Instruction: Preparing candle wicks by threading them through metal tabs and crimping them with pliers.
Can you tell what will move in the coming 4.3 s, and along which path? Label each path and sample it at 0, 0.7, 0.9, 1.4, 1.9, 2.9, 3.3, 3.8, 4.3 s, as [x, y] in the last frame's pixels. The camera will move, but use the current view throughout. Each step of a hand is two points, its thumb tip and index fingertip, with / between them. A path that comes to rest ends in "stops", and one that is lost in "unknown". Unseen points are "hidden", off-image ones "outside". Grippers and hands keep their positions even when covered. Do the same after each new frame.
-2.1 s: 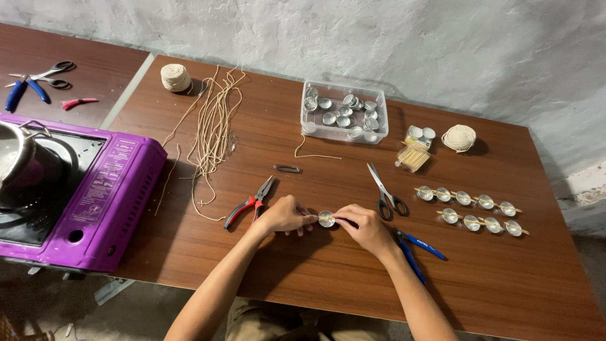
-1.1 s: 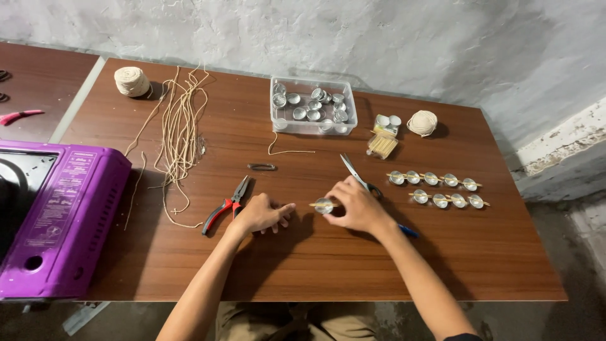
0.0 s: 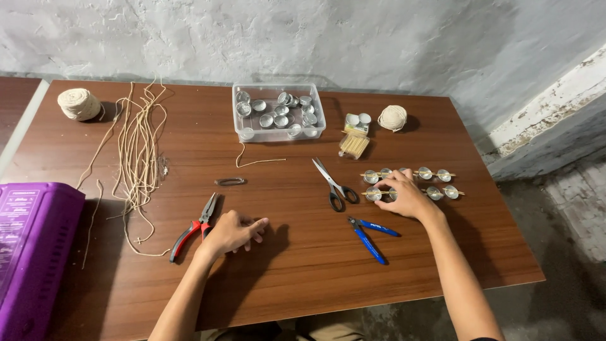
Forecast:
empty metal tealight cup: hidden hidden hidden hidden hidden [303, 110] [292, 197] [284, 213] [281, 211]
left hand: [265, 223]/[260, 237] [263, 225]/[259, 236] [264, 225]/[260, 236] [265, 226]/[259, 237] [276, 201]/[267, 204] [272, 204]/[264, 205] [279, 212]/[272, 185] [281, 225]/[279, 200] [285, 227]/[279, 195]
right hand: [376, 206]/[377, 189] [380, 208]/[379, 191] [380, 208]/[380, 191] [381, 212]/[383, 188] [320, 126]/[321, 118] [302, 120]/[304, 102] [289, 208]/[285, 186] [291, 222]/[284, 200] [364, 250]/[376, 223]

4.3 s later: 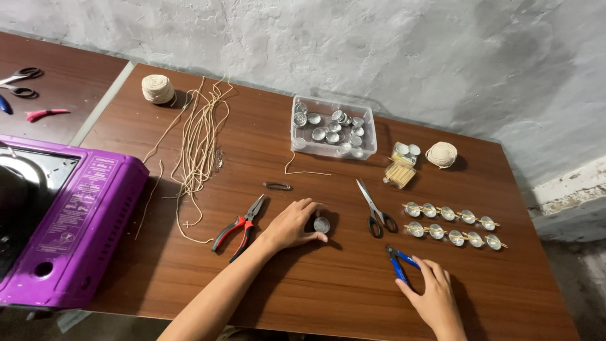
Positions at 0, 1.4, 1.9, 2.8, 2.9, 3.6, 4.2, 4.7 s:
black-handled scissors: [374, 209] [368, 195] [350, 191] [345, 194] [345, 193] [350, 193] [365, 199] [356, 204]
bent length of wick string: [299, 171] [323, 163] [341, 171] [338, 175] [337, 175] [337, 174] [308, 174] [291, 170]
left hand: [328, 242]/[326, 209] [317, 164]/[316, 162] [339, 170]/[337, 169] [335, 175]/[337, 175] [335, 176]/[336, 175] [333, 172]/[333, 171] [302, 183]/[300, 175] [307, 204]/[304, 197]
right hand: [399, 282]/[414, 257] [364, 221]/[371, 199] [343, 205]/[341, 198] [339, 210]/[335, 203] [340, 210]/[334, 204] [338, 211]/[335, 204] [355, 221]/[362, 200] [354, 190]/[344, 179]

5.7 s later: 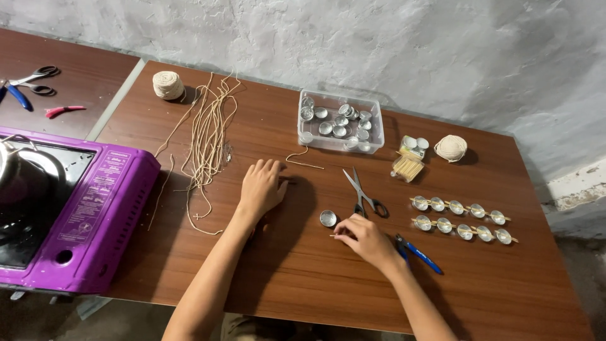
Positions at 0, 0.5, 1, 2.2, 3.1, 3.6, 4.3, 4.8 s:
blue-handled wire cutters: [409, 250] [409, 250] [409, 250] [409, 253] [352, 230] [348, 228] [349, 219] [386, 249]
small coil of thin wire: hidden [296, 171] [319, 186] [319, 184] [323, 190] [321, 189] [311, 179] [288, 175]
left hand: [285, 184]/[283, 170] [294, 175]/[293, 170] [318, 187]/[317, 179] [321, 186]/[311, 188] [328, 195]/[320, 194] [327, 193]/[319, 192] [316, 179]/[305, 183] [287, 180]/[288, 178]
right hand: [337, 239]/[337, 234] [339, 210]/[340, 200] [320, 187]/[321, 180] [400, 270]/[422, 242] [345, 232]/[334, 223] [342, 231]/[332, 225] [344, 221]/[332, 215] [385, 257]/[391, 265]

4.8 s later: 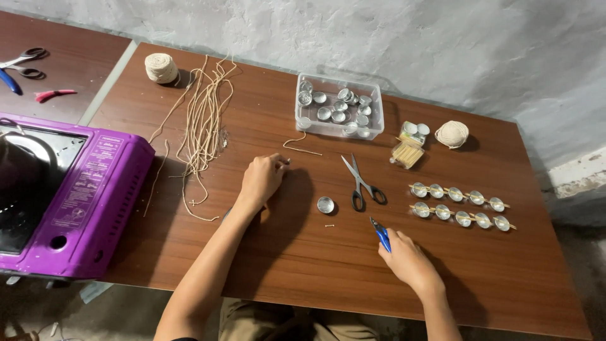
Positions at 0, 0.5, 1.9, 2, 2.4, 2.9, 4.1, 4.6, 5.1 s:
blue-handled wire cutters: [383, 236] [387, 237] [401, 239] stops
thin wooden sticks: hidden hidden hidden hidden hidden hidden hidden [392, 164] [374, 176]
left hand: [284, 167]/[285, 164] [292, 169]/[286, 168] [288, 176]/[279, 176] [289, 178]/[278, 177] [291, 177]/[280, 173] stops
right hand: [382, 244]/[388, 251] [382, 247]/[392, 221] [342, 215]/[347, 214] [358, 201]/[359, 204] [396, 162]/[394, 158] [394, 163]/[394, 156] [391, 166]/[395, 166] [390, 167]/[392, 166] [396, 161]/[394, 158]

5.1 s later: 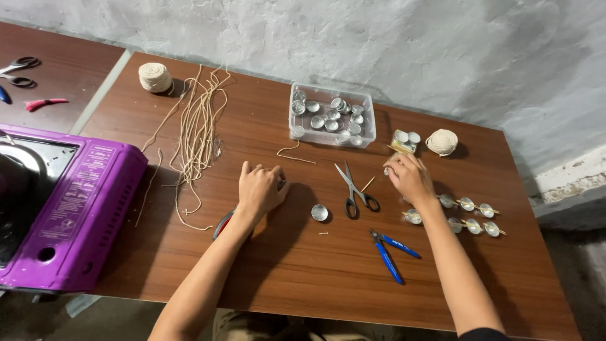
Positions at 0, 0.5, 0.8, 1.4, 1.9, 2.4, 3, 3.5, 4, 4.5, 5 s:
thin wooden sticks: [367, 184] [367, 184] [367, 184] [363, 184] [368, 185] [333, 200] [315, 191] stops
left hand: [285, 186]/[279, 181] [286, 186]/[280, 181] [288, 186]/[282, 181] [292, 190]/[286, 183] [293, 190]/[287, 185] [335, 204]/[332, 198] [319, 189]/[317, 184] [323, 192]/[321, 183] stops
right hand: [389, 169]/[387, 166] [389, 174]/[391, 170] [377, 183]/[378, 181] [370, 187]/[369, 179] [371, 189]/[376, 189] [329, 204]/[329, 201] [340, 234]/[343, 233] [340, 235]/[346, 232] [342, 240]/[347, 239] [342, 235]/[341, 227] [351, 243]/[352, 238]

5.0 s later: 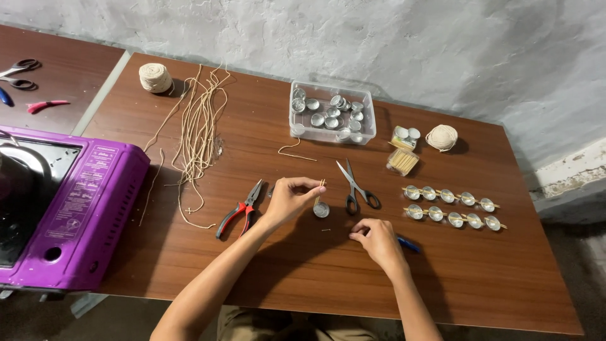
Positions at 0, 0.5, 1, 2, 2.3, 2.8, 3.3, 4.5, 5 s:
short piece of thin wire: hidden [353, 229] [347, 203] [335, 192] [332, 192] [332, 191] hidden hidden hidden
thin wooden sticks: [320, 189] [321, 191] [332, 197] [332, 192] [332, 193] [331, 192] [330, 194] [324, 197] [329, 197]
left hand: [325, 190]/[324, 182] [327, 191]/[325, 183] [334, 205]/[334, 187] [332, 198]/[331, 191] [333, 199]/[333, 192] [335, 198]/[333, 189] [334, 199]/[333, 193] [327, 200]/[325, 199] [330, 199]/[328, 201]
right hand: [353, 239]/[354, 233] [355, 235]/[355, 233] [349, 205]/[348, 203] [335, 202]/[337, 188] [331, 196]/[331, 187] [336, 195]/[332, 187] [334, 199]/[326, 188] [333, 205]/[325, 195] [333, 202]/[328, 195]

